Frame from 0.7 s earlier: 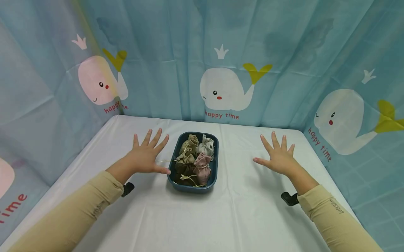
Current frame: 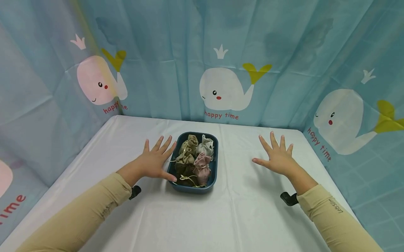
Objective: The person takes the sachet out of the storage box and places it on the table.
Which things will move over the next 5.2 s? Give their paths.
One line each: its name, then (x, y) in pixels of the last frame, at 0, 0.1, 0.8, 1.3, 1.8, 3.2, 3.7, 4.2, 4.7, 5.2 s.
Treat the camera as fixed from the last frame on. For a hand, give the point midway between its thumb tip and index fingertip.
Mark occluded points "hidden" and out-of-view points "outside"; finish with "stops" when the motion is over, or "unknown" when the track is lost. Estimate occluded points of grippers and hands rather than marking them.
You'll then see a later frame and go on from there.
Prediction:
right hand: (254, 148) (254, 148) (254, 149) (253, 149) (252, 148) (231, 141) (217, 142) (207, 148) (198, 155) (196, 160)

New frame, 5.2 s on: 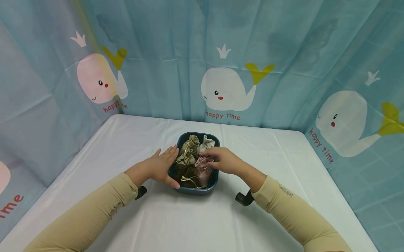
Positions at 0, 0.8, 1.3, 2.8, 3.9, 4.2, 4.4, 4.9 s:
pink drawstring sachet: (203, 171) (203, 171) (203, 171) (212, 160) (232, 151) (236, 150) (238, 150) (238, 154)
right hand: (198, 161) (202, 163) (202, 161) (214, 146) (236, 137) (239, 137) (240, 139) (240, 143)

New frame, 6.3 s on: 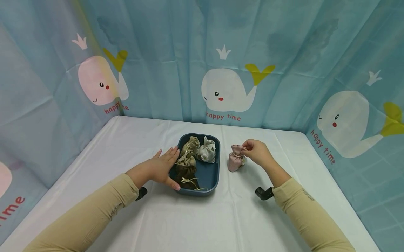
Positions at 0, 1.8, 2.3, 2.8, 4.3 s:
right hand: (238, 151) (211, 150) (195, 162) (188, 171) (191, 170)

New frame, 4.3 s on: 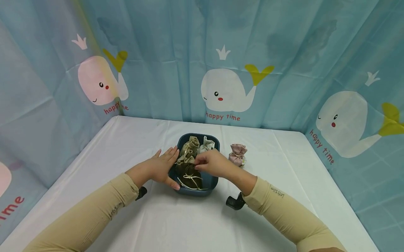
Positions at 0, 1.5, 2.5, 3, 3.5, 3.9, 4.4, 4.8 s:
dark brown drawstring sachet: (190, 176) (205, 162) (228, 153) (242, 147) (255, 144) (261, 144) (262, 148) (258, 152)
right hand: (190, 170) (207, 152) (233, 143) (249, 137) (262, 134) (269, 135) (268, 139) (263, 144)

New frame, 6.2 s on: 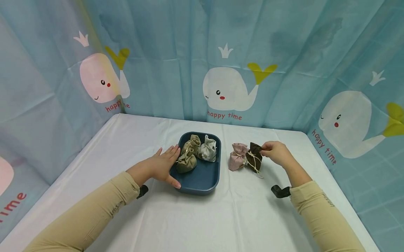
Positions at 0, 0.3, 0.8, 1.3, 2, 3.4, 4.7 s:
right hand: (258, 153) (258, 151) (259, 144) (240, 141) (211, 143) (183, 154) (189, 150)

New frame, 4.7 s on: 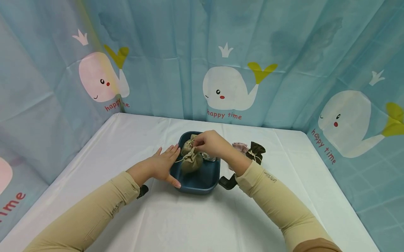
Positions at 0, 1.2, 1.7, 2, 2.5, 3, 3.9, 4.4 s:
khaki drawstring sachet: (192, 160) (208, 150) (225, 144) (234, 140) (251, 138) (271, 136) (272, 149) (268, 155)
right hand: (190, 150) (210, 138) (228, 131) (239, 128) (260, 124) (281, 122) (280, 139) (274, 145)

